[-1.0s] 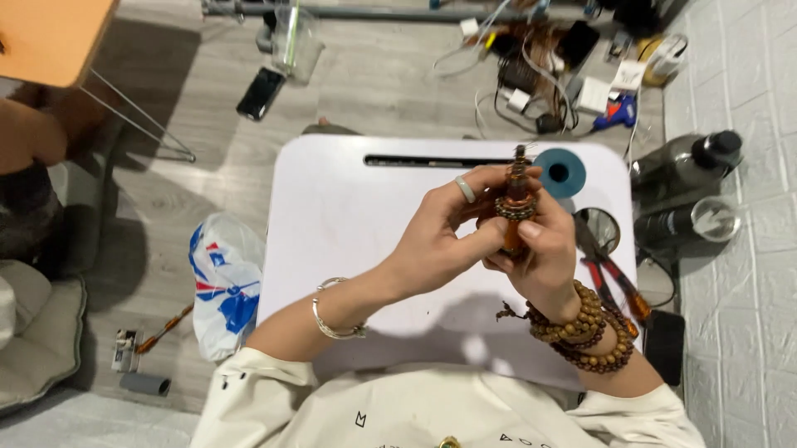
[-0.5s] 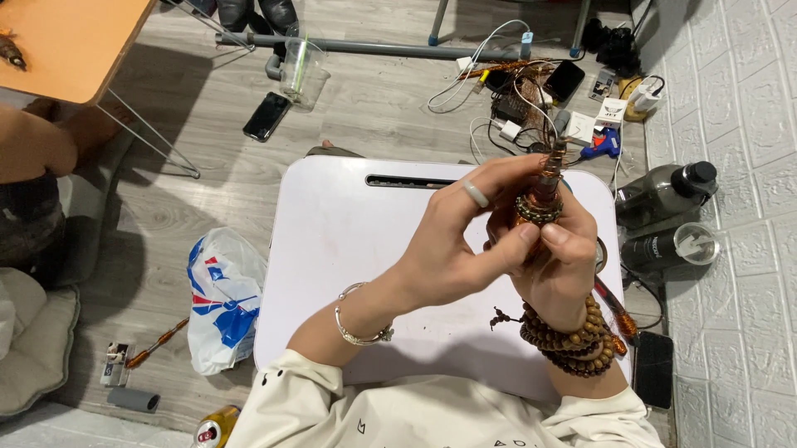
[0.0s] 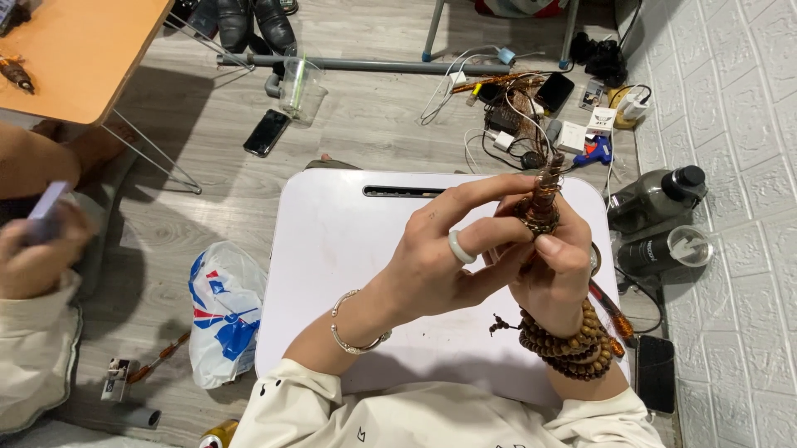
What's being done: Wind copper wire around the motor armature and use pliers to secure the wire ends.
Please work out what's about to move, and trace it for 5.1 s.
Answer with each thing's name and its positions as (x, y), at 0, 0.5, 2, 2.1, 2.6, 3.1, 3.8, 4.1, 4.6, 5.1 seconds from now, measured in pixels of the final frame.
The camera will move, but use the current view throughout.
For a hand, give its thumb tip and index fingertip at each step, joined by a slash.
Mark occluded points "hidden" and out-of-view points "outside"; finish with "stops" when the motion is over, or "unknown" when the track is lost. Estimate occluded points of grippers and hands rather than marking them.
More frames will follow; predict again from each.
copper-wound motor armature: (538, 214) (539, 222) (533, 234) (529, 233) (521, 232) (526, 230) (525, 218) (524, 225) (520, 228) (521, 231)
left hand: (524, 239)/(526, 232) (520, 247)/(521, 235) (517, 253)/(536, 205) (518, 250)/(538, 204) (518, 245)/(546, 202) (520, 242)/(549, 202) (514, 239)/(541, 196) (516, 241)/(536, 198) (513, 243)/(541, 204) (514, 245)/(542, 208)
right hand: (541, 239)/(509, 218) (540, 246)/(515, 217) (530, 258)/(523, 249) (526, 258)/(520, 253) (526, 250)/(505, 234) (524, 248)/(514, 237) (525, 242)/(510, 228) (524, 245)/(511, 233) (520, 249)/(506, 235) (518, 252)/(510, 249)

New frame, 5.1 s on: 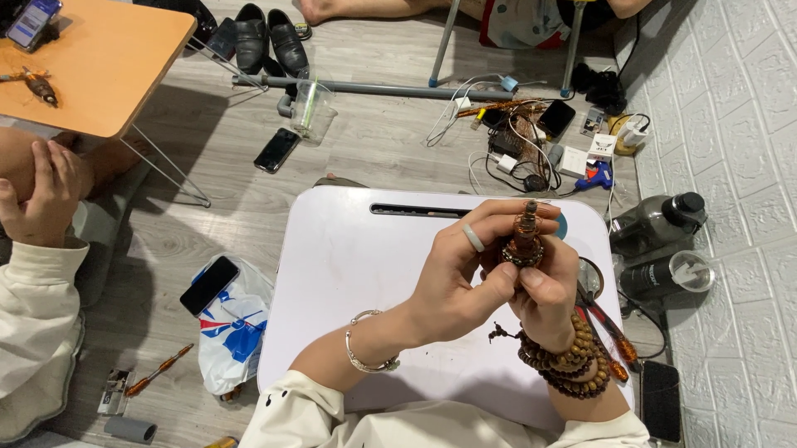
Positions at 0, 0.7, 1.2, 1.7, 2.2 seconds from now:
copper-wound motor armature: (523, 249) (530, 251) (525, 241) (547, 220) (538, 228)
left hand: (516, 262)/(544, 227) (512, 264)/(545, 219) (520, 254)/(536, 209) (514, 262)/(521, 229) (521, 252)/(526, 241)
right hand: (521, 270)/(512, 267) (533, 271)/(522, 262) (551, 255)/(512, 230) (563, 239)/(526, 201) (559, 245)/(519, 206)

